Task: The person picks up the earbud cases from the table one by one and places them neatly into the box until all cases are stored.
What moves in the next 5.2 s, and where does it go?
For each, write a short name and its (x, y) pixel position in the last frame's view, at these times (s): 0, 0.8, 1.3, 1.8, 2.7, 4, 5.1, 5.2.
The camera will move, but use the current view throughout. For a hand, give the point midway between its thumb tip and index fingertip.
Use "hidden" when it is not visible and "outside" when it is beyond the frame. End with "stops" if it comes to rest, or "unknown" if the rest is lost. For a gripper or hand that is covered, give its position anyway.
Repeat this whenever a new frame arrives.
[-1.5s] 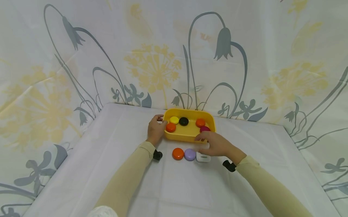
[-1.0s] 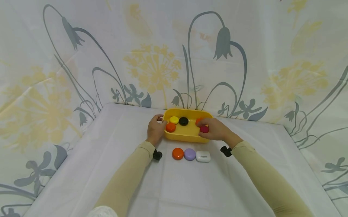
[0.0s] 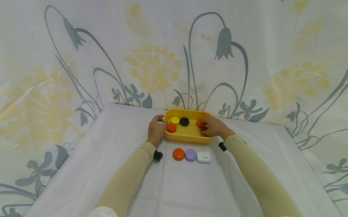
round magenta earbud case: (204, 128) (204, 129) (203, 128) (203, 129) (203, 127) (209, 127) (216, 141) (217, 142)
right hand: (202, 129) (205, 132) (205, 132) (205, 132) (200, 128) (207, 128) (215, 142) (215, 143)

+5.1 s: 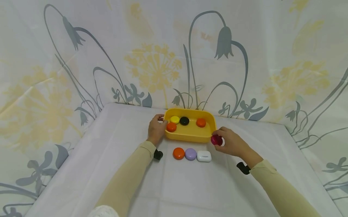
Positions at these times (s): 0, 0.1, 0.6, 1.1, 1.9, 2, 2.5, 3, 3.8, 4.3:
round magenta earbud case: (216, 140) (217, 141) (218, 149) (217, 154) stops
right hand: (215, 141) (215, 142) (216, 150) (215, 155) (214, 155) (214, 154) (213, 145) (210, 135) (204, 124) (201, 123)

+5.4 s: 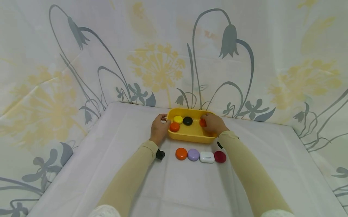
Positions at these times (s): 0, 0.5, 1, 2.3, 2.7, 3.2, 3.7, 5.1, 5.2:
round orange earbud case: (203, 122) (204, 122) (204, 122) (203, 122) (202, 119) (201, 119) (198, 125) (184, 154) (182, 156)
right hand: (204, 122) (204, 122) (205, 123) (202, 122) (201, 119) (200, 120) (198, 127) (184, 156) (183, 157)

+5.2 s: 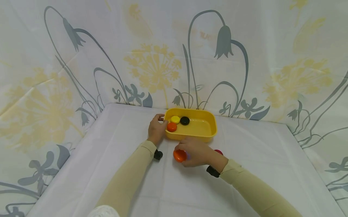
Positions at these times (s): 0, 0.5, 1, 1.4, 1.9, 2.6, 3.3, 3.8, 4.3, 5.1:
round orange earbud case: (180, 156) (178, 160) (178, 163) stops
right hand: (180, 157) (178, 162) (177, 164) (177, 165) (177, 165) (176, 156) (176, 136) (175, 128) (173, 125) (173, 126)

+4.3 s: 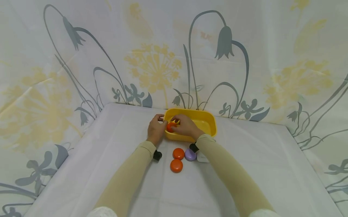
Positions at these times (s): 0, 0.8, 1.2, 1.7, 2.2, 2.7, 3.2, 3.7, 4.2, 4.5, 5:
round orange earbud case: (171, 127) (171, 127) (171, 127) (171, 127) (171, 126) (173, 125) (174, 126) (175, 126) (177, 127) (180, 129) (182, 133)
right hand: (173, 125) (172, 126) (172, 126) (172, 126) (171, 126) (174, 126) (174, 126) (176, 127) (178, 128) (180, 129) (183, 134)

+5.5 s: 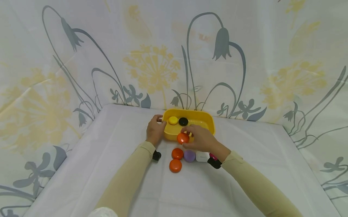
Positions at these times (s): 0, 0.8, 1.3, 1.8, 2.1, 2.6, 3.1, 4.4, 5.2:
round orange earbud case: (183, 139) (185, 149) (187, 158) (187, 163) (187, 164) (188, 166) stops
right hand: (184, 139) (186, 150) (187, 159) (187, 164) (188, 164) (188, 167) (189, 168) (186, 140) (184, 127)

